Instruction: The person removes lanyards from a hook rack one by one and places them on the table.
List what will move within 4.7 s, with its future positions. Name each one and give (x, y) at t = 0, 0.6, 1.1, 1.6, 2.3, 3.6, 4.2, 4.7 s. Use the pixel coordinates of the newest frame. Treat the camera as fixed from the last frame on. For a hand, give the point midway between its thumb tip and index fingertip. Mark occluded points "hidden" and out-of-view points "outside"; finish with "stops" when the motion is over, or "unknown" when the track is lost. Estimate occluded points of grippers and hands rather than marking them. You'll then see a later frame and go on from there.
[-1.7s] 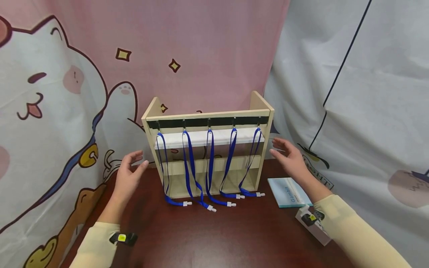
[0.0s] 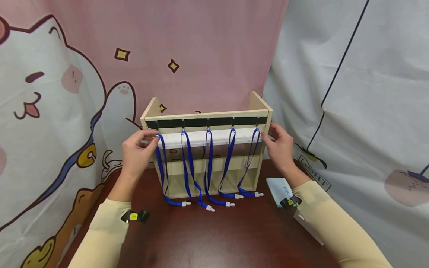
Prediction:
blue lanyard with white clip: (163, 169) (162, 169) (151, 165) (126, 161) (124, 144) (114, 151) (121, 160) (129, 171)
left hand: (163, 135) (157, 135) (133, 126) (113, 114) (105, 98) (102, 115) (115, 130) (121, 144)

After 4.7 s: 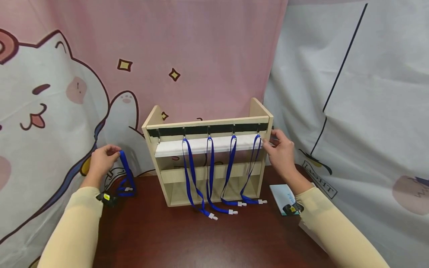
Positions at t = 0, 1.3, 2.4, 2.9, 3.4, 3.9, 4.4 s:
blue lanyard with white clip: (129, 179) (132, 187) (134, 190) stops
left hand: (124, 152) (126, 180) (130, 180) (138, 177) (155, 171) (175, 152) (187, 142)

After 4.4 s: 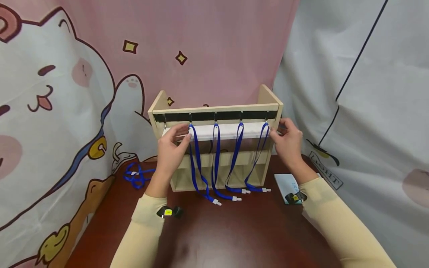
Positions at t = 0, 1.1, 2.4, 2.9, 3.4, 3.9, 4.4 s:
blue lanyard with white clip: (198, 163) (198, 164) (154, 163) (127, 163) (104, 162) (94, 162) (91, 167)
left hand: (193, 129) (195, 127) (147, 117) (107, 117) (80, 115) (66, 115) (68, 119)

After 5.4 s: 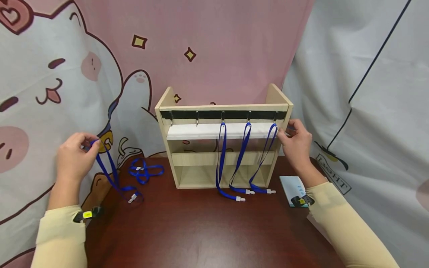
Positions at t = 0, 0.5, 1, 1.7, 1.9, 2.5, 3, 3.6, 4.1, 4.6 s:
blue lanyard with white clip: (114, 179) (117, 194) (123, 200) (126, 201) (127, 201) (127, 199) (121, 203) stops
left hand: (100, 141) (111, 150) (119, 161) (124, 178) (124, 183) (128, 190) (132, 190) (143, 182) (164, 168) (201, 149)

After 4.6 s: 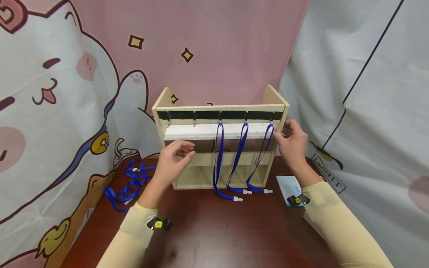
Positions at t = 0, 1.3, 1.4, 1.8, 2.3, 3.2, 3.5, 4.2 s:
blue lanyard with white clip: (219, 162) (219, 162) (219, 162) (219, 162) (222, 161) (214, 156) (199, 156) (174, 154)
left hand: (199, 150) (224, 125) (224, 125) (225, 126) (225, 126) (213, 114) (197, 108) (163, 106)

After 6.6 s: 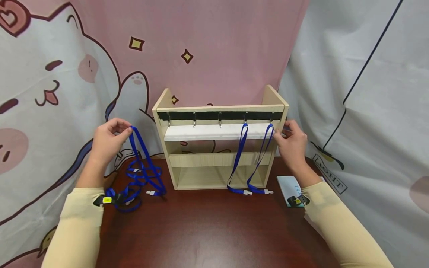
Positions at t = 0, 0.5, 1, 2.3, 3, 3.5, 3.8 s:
blue lanyard with white clip: (149, 165) (158, 173) (158, 186) (162, 195) stops
left hand: (136, 127) (140, 141) (146, 155) (164, 176) (172, 182) (170, 181) (167, 179)

